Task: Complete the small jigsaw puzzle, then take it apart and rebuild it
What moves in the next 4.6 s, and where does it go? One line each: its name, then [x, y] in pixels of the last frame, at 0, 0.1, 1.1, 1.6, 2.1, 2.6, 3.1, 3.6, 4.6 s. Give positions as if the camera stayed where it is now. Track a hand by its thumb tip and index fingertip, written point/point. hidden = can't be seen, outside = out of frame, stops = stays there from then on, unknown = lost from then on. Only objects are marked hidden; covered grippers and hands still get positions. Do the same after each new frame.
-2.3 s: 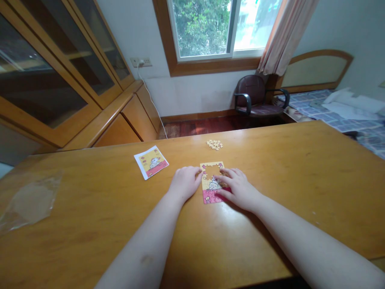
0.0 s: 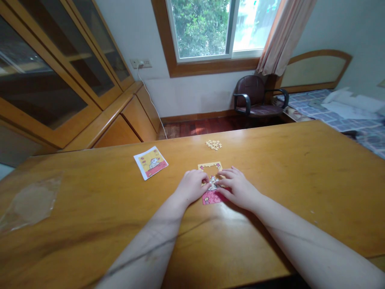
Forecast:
left hand: [210, 184]/[208, 185] [211, 184]/[209, 184] [211, 182]/[214, 181] [212, 183]/[215, 180] [212, 183]/[215, 180] [211, 183]/[214, 180] [212, 184]/[215, 180] [212, 185]/[216, 180] [203, 173]/[207, 170]
right hand: [217, 189]/[215, 186] [217, 190]/[215, 187] [220, 184]/[219, 183] [221, 183]/[220, 181] [221, 182]/[220, 180] [221, 183]/[219, 181] [222, 182]/[220, 179] [221, 183]/[219, 179] [224, 176]/[222, 168]

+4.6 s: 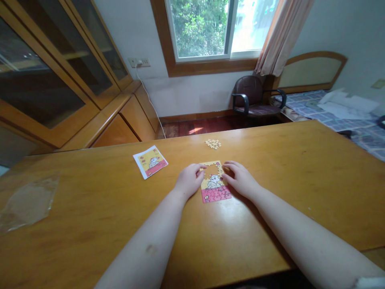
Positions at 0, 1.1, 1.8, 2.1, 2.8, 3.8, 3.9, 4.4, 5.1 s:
pile of loose yellow jigsaw pieces: [213, 144] [211, 141] [233, 167] [235, 164] stops
small yellow jigsaw piece: hidden hidden hidden hidden hidden [239, 173] [239, 173] [239, 179] [239, 185]
right hand: [223, 174]/[222, 167] [207, 146]/[202, 141] [235, 157]/[228, 151] [238, 154]/[234, 154] [239, 156]/[238, 158] [245, 172]/[239, 172] [244, 172]/[238, 173] [240, 179]/[242, 180] [244, 187]/[242, 185]

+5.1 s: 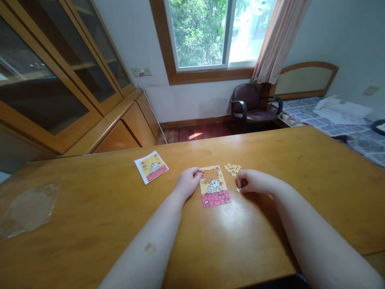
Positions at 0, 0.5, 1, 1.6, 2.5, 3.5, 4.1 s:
small yellow jigsaw piece: [238, 189] [236, 193] [219, 188] [218, 190] [210, 183] stops
right hand: [244, 191]/[241, 190] [241, 196]/[238, 193] [220, 190]/[218, 189] [220, 191]/[221, 195] [215, 195]/[210, 187] stops

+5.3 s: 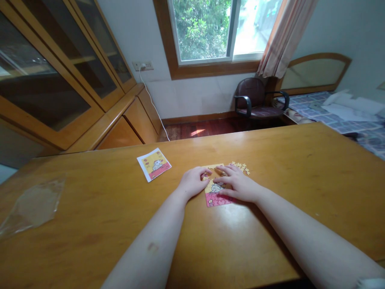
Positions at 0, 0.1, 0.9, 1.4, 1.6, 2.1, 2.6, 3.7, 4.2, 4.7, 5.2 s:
small yellow jigsaw piece: hidden hidden hidden [237, 173] [237, 174] [235, 177] [232, 180] [224, 181] [225, 185] [223, 185] [222, 185]
left hand: [208, 179]/[211, 175] [207, 178]/[211, 175] [206, 174]/[210, 175] [207, 174]/[210, 175] [207, 174]/[210, 175] [207, 174]/[210, 175] [207, 174]/[210, 175] [207, 174]/[210, 175] [207, 174]/[210, 175] [208, 176]/[210, 175] [218, 191]/[214, 168]
right hand: [219, 192]/[214, 182] [224, 180]/[220, 174] [241, 169]/[240, 171] [238, 173]/[239, 172] [239, 174]/[237, 174] [236, 177]/[236, 177] [233, 181]/[234, 179] [226, 180]/[226, 181] [227, 187]/[226, 189] [227, 185]/[224, 185] [226, 186]/[223, 184]

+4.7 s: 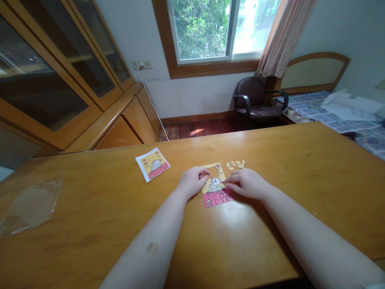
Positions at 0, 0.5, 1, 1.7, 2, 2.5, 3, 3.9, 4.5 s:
small yellow jigsaw piece: [223, 185] [221, 184] [219, 178] [217, 176] stops
left hand: [207, 176]/[209, 175] [217, 191]/[213, 168] [217, 190]/[213, 173] [217, 190]/[213, 173] [217, 191]/[215, 174] [216, 191]/[215, 175] [217, 190]/[216, 177] [210, 177]/[209, 171] [209, 177]/[210, 171]
right hand: [226, 185]/[223, 185] [225, 186]/[222, 184] [223, 187]/[220, 180] [223, 187]/[218, 178] [222, 186]/[219, 177] [222, 186]/[219, 177] [222, 186]/[218, 177] [246, 171]/[248, 171] [244, 175]/[244, 177]

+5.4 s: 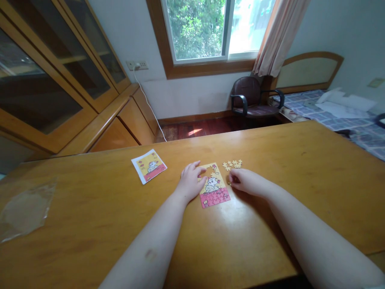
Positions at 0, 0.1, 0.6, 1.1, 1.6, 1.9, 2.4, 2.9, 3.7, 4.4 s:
small yellow jigsaw piece: [229, 183] [230, 183] [230, 186] [224, 185] [218, 186] [217, 186] [215, 184] [212, 178] [209, 176] [209, 176]
left hand: [205, 177]/[206, 171] [205, 177]/[206, 171] [205, 177]/[206, 171] [206, 178]/[208, 173] [213, 187]/[214, 183] [216, 190]/[214, 186] [213, 185]/[213, 183] [209, 180]/[210, 178] [207, 177]/[207, 176] [200, 176]/[207, 178]
right hand: [234, 184]/[232, 184] [234, 184]/[233, 182] [235, 187]/[235, 185] [228, 185]/[227, 186] [222, 188]/[221, 188] [221, 190]/[220, 193] [220, 190]/[217, 191] [218, 191]/[212, 183] [217, 195]/[210, 179] [215, 194]/[211, 178]

